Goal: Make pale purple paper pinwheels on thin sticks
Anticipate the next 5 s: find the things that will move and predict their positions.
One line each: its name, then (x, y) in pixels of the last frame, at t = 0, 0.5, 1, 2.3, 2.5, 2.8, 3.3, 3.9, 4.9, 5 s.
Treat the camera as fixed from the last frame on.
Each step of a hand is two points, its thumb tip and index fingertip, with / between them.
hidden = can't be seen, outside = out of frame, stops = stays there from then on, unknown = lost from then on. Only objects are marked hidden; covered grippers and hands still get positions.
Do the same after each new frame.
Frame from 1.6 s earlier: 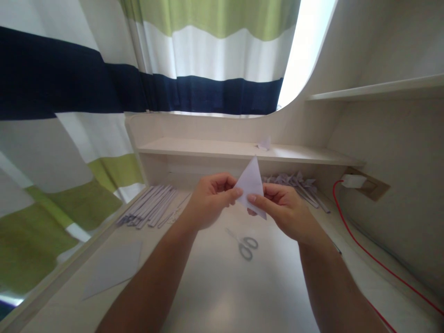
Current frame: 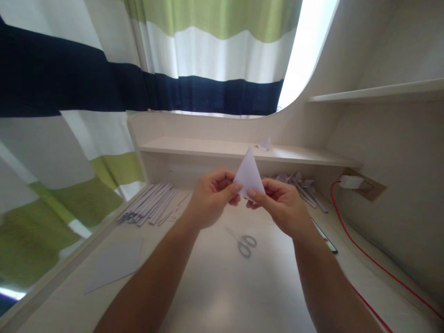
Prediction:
pale purple folded paper square: (250, 178) (243, 177) (240, 180) (256, 192) (257, 196) (257, 203) (257, 210) (258, 207) (247, 204) (247, 203)
left hand: (244, 184)/(239, 187) (240, 180)/(235, 184) (239, 180)/(232, 184) (253, 193)/(246, 197) (253, 194)/(247, 203) (252, 197)/(245, 208) (252, 200)/(248, 210) (250, 200)/(247, 207) (240, 191)/(235, 197) (239, 191)/(235, 197)
right hand: (248, 192)/(245, 192) (253, 193)/(252, 202) (255, 197)/(255, 208) (260, 195)/(267, 207) (260, 196)/(267, 208) (260, 193)/(261, 201) (261, 192)/(262, 200) (270, 184)/(269, 189) stops

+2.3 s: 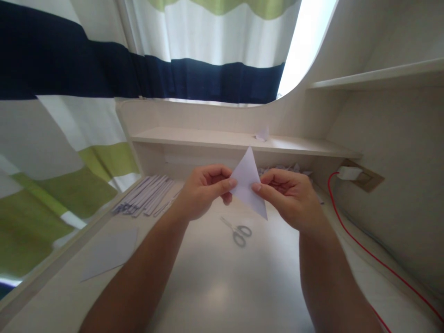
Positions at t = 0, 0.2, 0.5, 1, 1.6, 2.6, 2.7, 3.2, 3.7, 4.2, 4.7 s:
pale purple folded paper square: (248, 181) (249, 186) (249, 193) (249, 200) (250, 197) (239, 194) (239, 194) (240, 178) (237, 169) (234, 165) (234, 166)
left hand: (245, 182)/(238, 187) (245, 183)/(239, 193) (243, 187)/(237, 199) (244, 190)/(241, 200) (243, 189)/(240, 197) (232, 181)/(227, 187) (232, 181)/(228, 187) (230, 170)/(226, 180) (225, 163)/(221, 174) (222, 161)/(218, 172) (220, 164)/(217, 173)
right hand: (252, 184)/(260, 197) (253, 185)/(260, 198) (253, 183)/(253, 191) (253, 181)/(254, 189) (264, 173)/(262, 178) (265, 175)/(264, 182) (266, 174)/(264, 181) (244, 186)/(244, 194) (237, 190)/(239, 204) (238, 193)/(240, 203) (247, 187)/(251, 198)

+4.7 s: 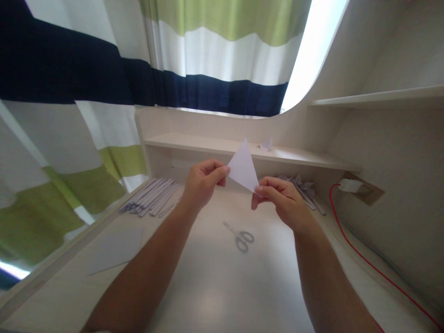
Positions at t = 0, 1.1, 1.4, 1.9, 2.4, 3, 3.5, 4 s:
pale purple folded paper square: (243, 169) (244, 192) (250, 185) (250, 184) (248, 191) (247, 195) (249, 193) (251, 197)
left hand: (230, 167)/(227, 176) (239, 180)/(236, 178) (245, 183)/(229, 151) (249, 185)/(249, 176) (242, 187)/(247, 186) (240, 190)/(249, 188) (241, 185)/(245, 181) (230, 188)/(243, 187)
right hand: (254, 189)/(258, 200) (246, 196)/(245, 193) (253, 184)/(252, 180) (252, 186)/(253, 182) (250, 192)/(250, 192) (248, 196)/(247, 197) (255, 190)/(251, 182) (260, 197)/(253, 188)

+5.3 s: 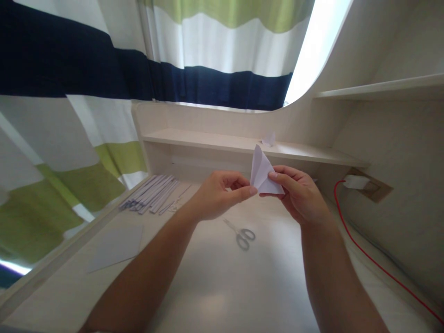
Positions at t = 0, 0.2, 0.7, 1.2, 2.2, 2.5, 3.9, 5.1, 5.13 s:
left hand: (258, 190)/(250, 196) (257, 190)/(251, 194) (249, 186)/(250, 191) (250, 185)/(251, 188) (251, 182)/(250, 187) (249, 182)/(249, 186) (248, 181)/(246, 179) (246, 173)/(243, 175) (246, 174)/(244, 175)
right hand: (267, 174)/(264, 173) (266, 173)/(263, 172) (263, 176)/(261, 176) (266, 173)/(265, 174) (264, 177)/(263, 174) (270, 169)/(263, 173) (264, 174)/(259, 171) (259, 176)/(254, 176) (259, 175)/(254, 175)

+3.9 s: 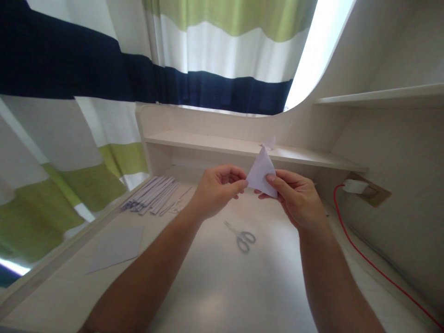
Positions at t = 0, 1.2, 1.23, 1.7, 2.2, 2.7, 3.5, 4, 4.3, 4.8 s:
left hand: (250, 183)/(248, 181) (248, 175)/(245, 177) (248, 176)/(245, 178) (252, 179)/(248, 178) (250, 177)/(248, 179) (251, 176)/(248, 177) (252, 177)/(249, 177) (251, 176)/(248, 176) (249, 173)/(248, 176) (247, 174)/(247, 176)
right hand: (266, 177)/(261, 174) (261, 178)/(256, 178) (261, 177)/(256, 178) (260, 179)/(256, 178) (260, 177)/(257, 176) (258, 177)/(254, 178) (258, 179)/(254, 179) (257, 182)/(253, 181) stops

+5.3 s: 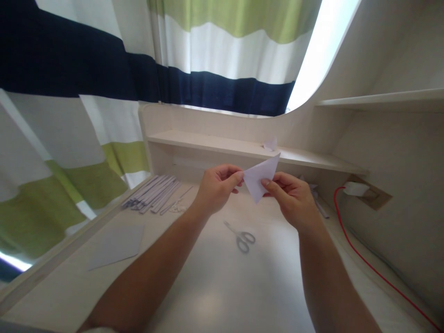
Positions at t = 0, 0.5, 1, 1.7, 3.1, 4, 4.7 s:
right hand: (262, 181)/(258, 182) (264, 179)/(259, 181) (265, 186)/(261, 184) (262, 190)/(259, 184) (258, 190)/(252, 178) stops

